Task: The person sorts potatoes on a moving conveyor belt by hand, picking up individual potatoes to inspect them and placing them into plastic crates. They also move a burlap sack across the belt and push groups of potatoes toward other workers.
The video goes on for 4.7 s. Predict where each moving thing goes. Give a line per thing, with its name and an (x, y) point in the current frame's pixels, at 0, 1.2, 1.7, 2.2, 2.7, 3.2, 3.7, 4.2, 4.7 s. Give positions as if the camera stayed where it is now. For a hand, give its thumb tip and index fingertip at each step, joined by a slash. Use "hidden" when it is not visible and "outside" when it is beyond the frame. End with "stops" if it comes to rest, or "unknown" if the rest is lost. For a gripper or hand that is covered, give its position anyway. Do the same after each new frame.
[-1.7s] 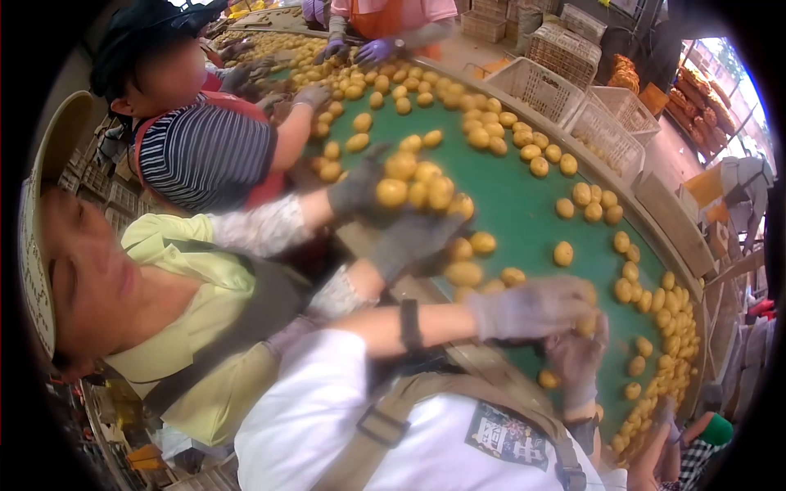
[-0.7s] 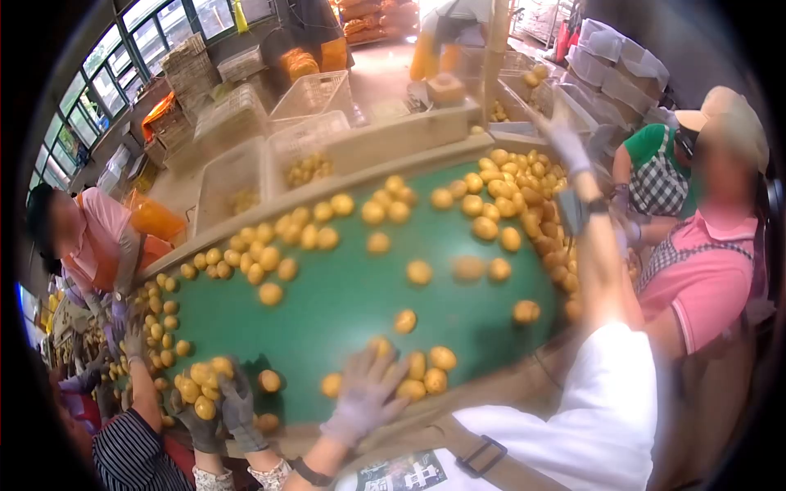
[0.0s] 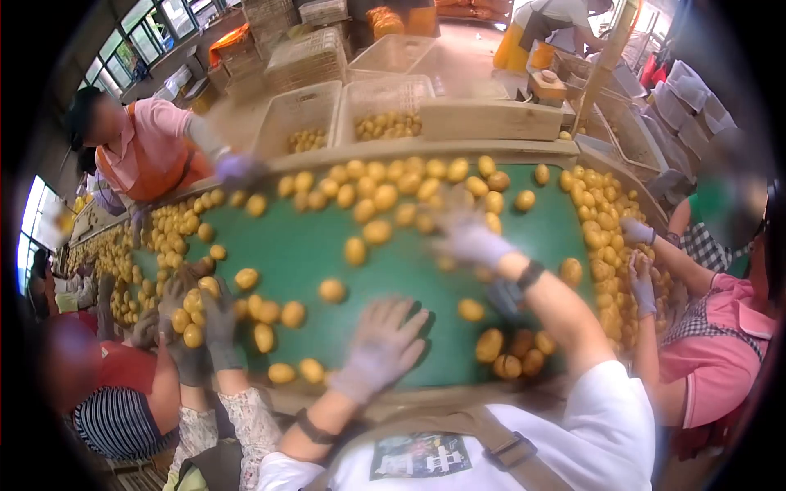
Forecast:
yellow potato: (452, 209) (645, 88) hidden hidden hidden hidden hidden hidden hidden
handful of yellow potatoes: hidden hidden (474, 218) (426, 175) (492, 188) (505, 182) (377, 192) (374, 198) (592, 203)
yellow potato: hidden hidden hidden hidden hidden (289, 362) (314, 368) hidden hidden
left hand: (417, 342)/(423, 313) (420, 364)/(426, 336) (334, 337)/(332, 318) (320, 362)/(308, 335) (320, 401)/(314, 377) (324, 385)/(322, 362) (321, 388)/(328, 360) (292, 407)/(300, 401) (231, 404)/(216, 394)
right hand: (428, 245)/(427, 214) (602, 114)/(616, 98) (475, 222)/(474, 216) (413, 189)/(415, 174) (488, 199)/(489, 182) (503, 190)/(502, 167) (374, 209)/(361, 177) (369, 198)/(372, 193) (532, 216)/(559, 177)

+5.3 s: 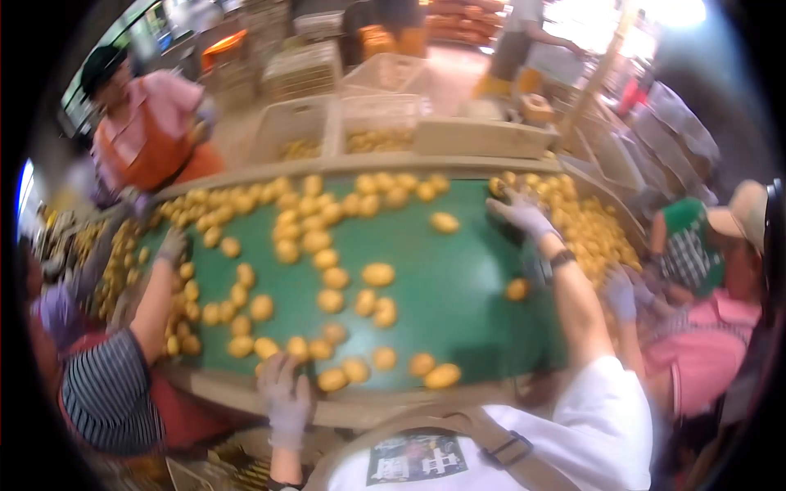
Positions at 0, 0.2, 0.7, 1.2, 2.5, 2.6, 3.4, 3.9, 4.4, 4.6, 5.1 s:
handful of yellow potatoes: hidden hidden hidden hidden (439, 264) (564, 235) hidden hidden hidden hidden hidden
handful of yellow potatoes: hidden hidden hidden hidden hidden hidden hidden hidden (415, 301) (435, 299) (638, 108)
left hand: (302, 381)/(293, 361) (306, 385)/(299, 367) (323, 388)/(317, 368) (295, 373)/(292, 363) (280, 382)/(269, 365) (285, 378)/(271, 359) (278, 377)/(265, 358) (275, 379)/(262, 360) (349, 254)/(351, 240) (372, 249)/(372, 242) (346, 331)/(353, 315)
right hand: (501, 199)/(511, 181) (435, 190)/(439, 173) (460, 320)/(447, 286) (397, 369)/(380, 350) (431, 283)/(431, 258) (527, 249)/(541, 214) (407, 233)/(407, 216) (392, 234)/(395, 220) (416, 314)/(419, 304) (432, 314)/(434, 298) (619, 130)/(642, 114)

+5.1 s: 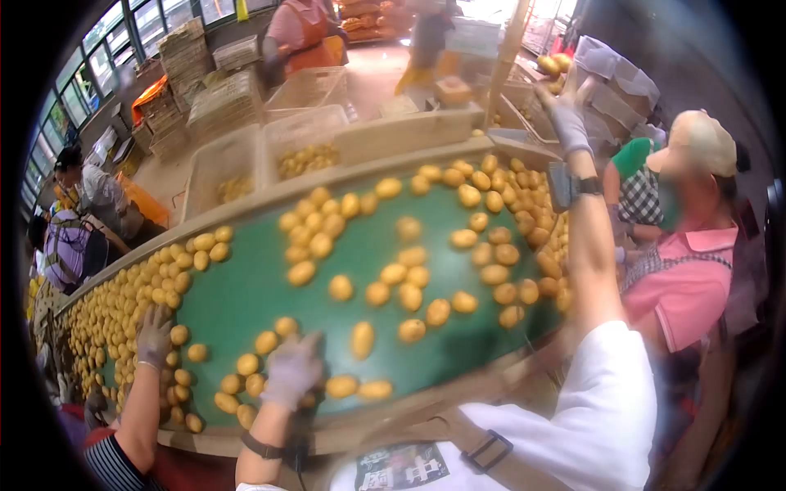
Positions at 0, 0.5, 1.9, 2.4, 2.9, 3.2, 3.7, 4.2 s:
handful of yellow potatoes: hidden (372, 250) (521, 266) hidden hidden hidden hidden hidden
yellow potato: hidden hidden hidden hidden (330, 281) (394, 264) hidden hidden
left hand: (314, 358)/(317, 341) (248, 406)/(237, 380) (378, 348)/(375, 306) (368, 381)/(371, 363) (284, 400)/(268, 378) (291, 417)/(276, 396) (302, 410)/(287, 390) (285, 427)/(268, 411)
right hand: (538, 93)/(560, 71) (374, 270)/(372, 256) (507, 296)/(493, 232) (422, 224)/(422, 199) (335, 293)/(330, 277) (394, 273)/(384, 252) (494, 131)/(497, 120) (375, 221)/(376, 208)

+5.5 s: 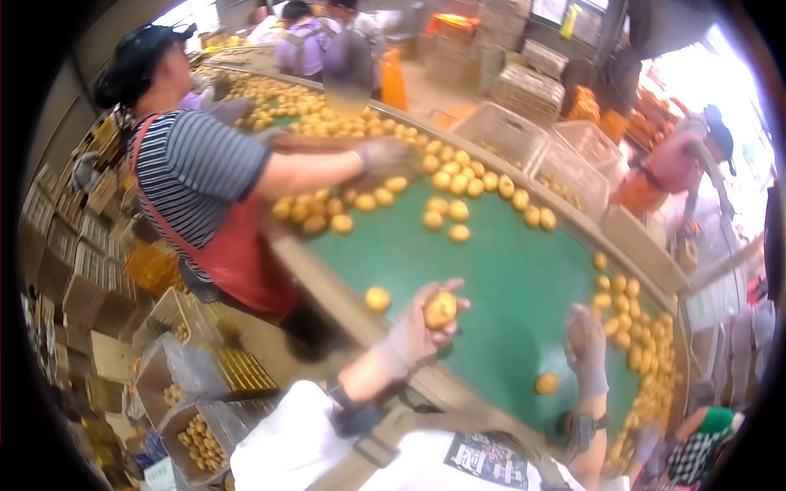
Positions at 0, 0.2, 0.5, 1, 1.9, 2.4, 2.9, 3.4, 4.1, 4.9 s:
blemished yellow potato: (440, 309) (505, 326) (454, 333) (296, 329) hidden hidden hidden hidden hidden hidden
handful of yellow potatoes: hidden hidden hidden (437, 238) (719, 360) hidden hidden hidden hidden hidden
handful of yellow potatoes: hidden hidden hidden hidden hidden (645, 305) (627, 283) (625, 272) (734, 363) hidden
left hand: (436, 292)/(461, 281) (486, 315)/(496, 288) (431, 318)/(453, 306) (285, 314)/(295, 312) (354, 267)/(352, 244) (505, 353)/(524, 344) (402, 291)/(411, 266) (417, 321)/(429, 294) (455, 365)/(468, 354) (365, 282)/(373, 262)
right hand: (573, 320)/(567, 310) (505, 327)/(496, 317) (446, 343)/(453, 312) (429, 247)/(448, 230) (696, 337)/(728, 333) (639, 309)/(650, 299) (622, 281)/(628, 276) (623, 268)/(630, 267) (701, 337)/(722, 329) (632, 302)/(637, 299)

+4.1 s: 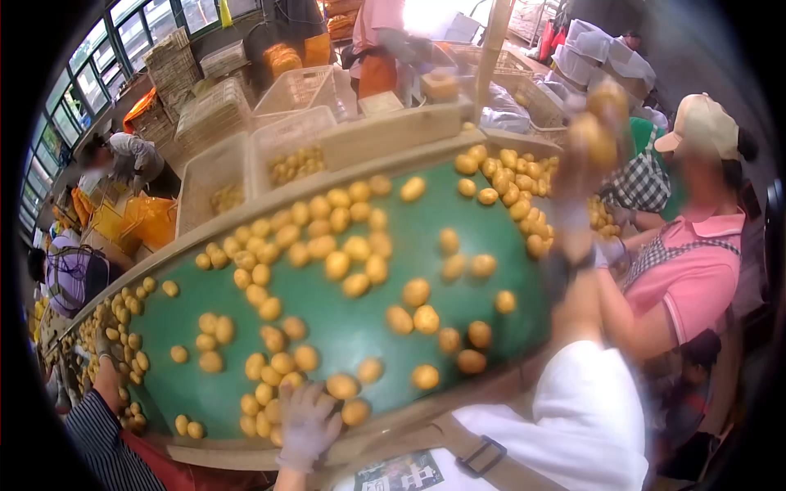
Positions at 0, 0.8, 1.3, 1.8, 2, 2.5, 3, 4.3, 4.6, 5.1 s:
handful of yellow potatoes: hidden hidden (376, 214) (460, 224) (632, 174) hidden hidden hidden hidden hidden
handful of yellow potatoes: hidden hidden hidden hidden hidden hidden hidden (241, 304) (309, 340) (554, 294)
left hand: (341, 416)/(338, 400) (233, 432)/(220, 416) (279, 427)/(266, 407) (292, 427)/(280, 407) (286, 430)/(273, 411) (296, 437)/(281, 420) (335, 426)/(322, 405) (256, 437)/(239, 424) (264, 437)/(245, 424) (293, 392)/(291, 373)
right hand: (520, 150)/(540, 113) (428, 178)/(432, 169) (374, 234)/(375, 212) (449, 236)/(452, 207) (545, 142)/(574, 106) (418, 292)/(414, 265) (413, 356)/(392, 330) (245, 318)/(237, 297) (313, 354)/(304, 336) (495, 309)/(520, 260)

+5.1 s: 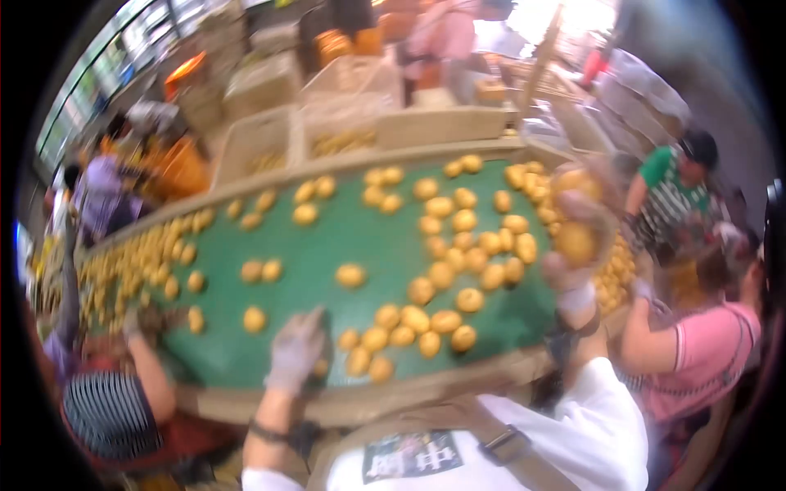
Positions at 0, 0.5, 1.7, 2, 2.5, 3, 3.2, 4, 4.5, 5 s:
yellow potato: (319, 366) (372, 301) hidden hidden hidden hidden hidden hidden hidden hidden
yellow potato: hidden hidden hidden hidden hidden (358, 189) (351, 168) (523, 159) hidden hidden
left hand: (316, 334)/(319, 314) (370, 317)/(352, 261) (304, 369)/(283, 348) (299, 382)/(288, 365) (337, 353)/(334, 324) (264, 378)/(248, 360) (263, 377)/(248, 359) (264, 379)/(252, 363) (382, 370)/(378, 340) (255, 374)/(236, 354)
right hand: (532, 228)/(552, 190) (408, 300)/(392, 249) (450, 192)/(459, 174) (442, 284)/(424, 268) (429, 334)/(411, 304) (355, 195)/(356, 176) (341, 183)/(345, 172) (482, 165)/(493, 133) (484, 186)/(485, 160) (398, 343)/(369, 318)

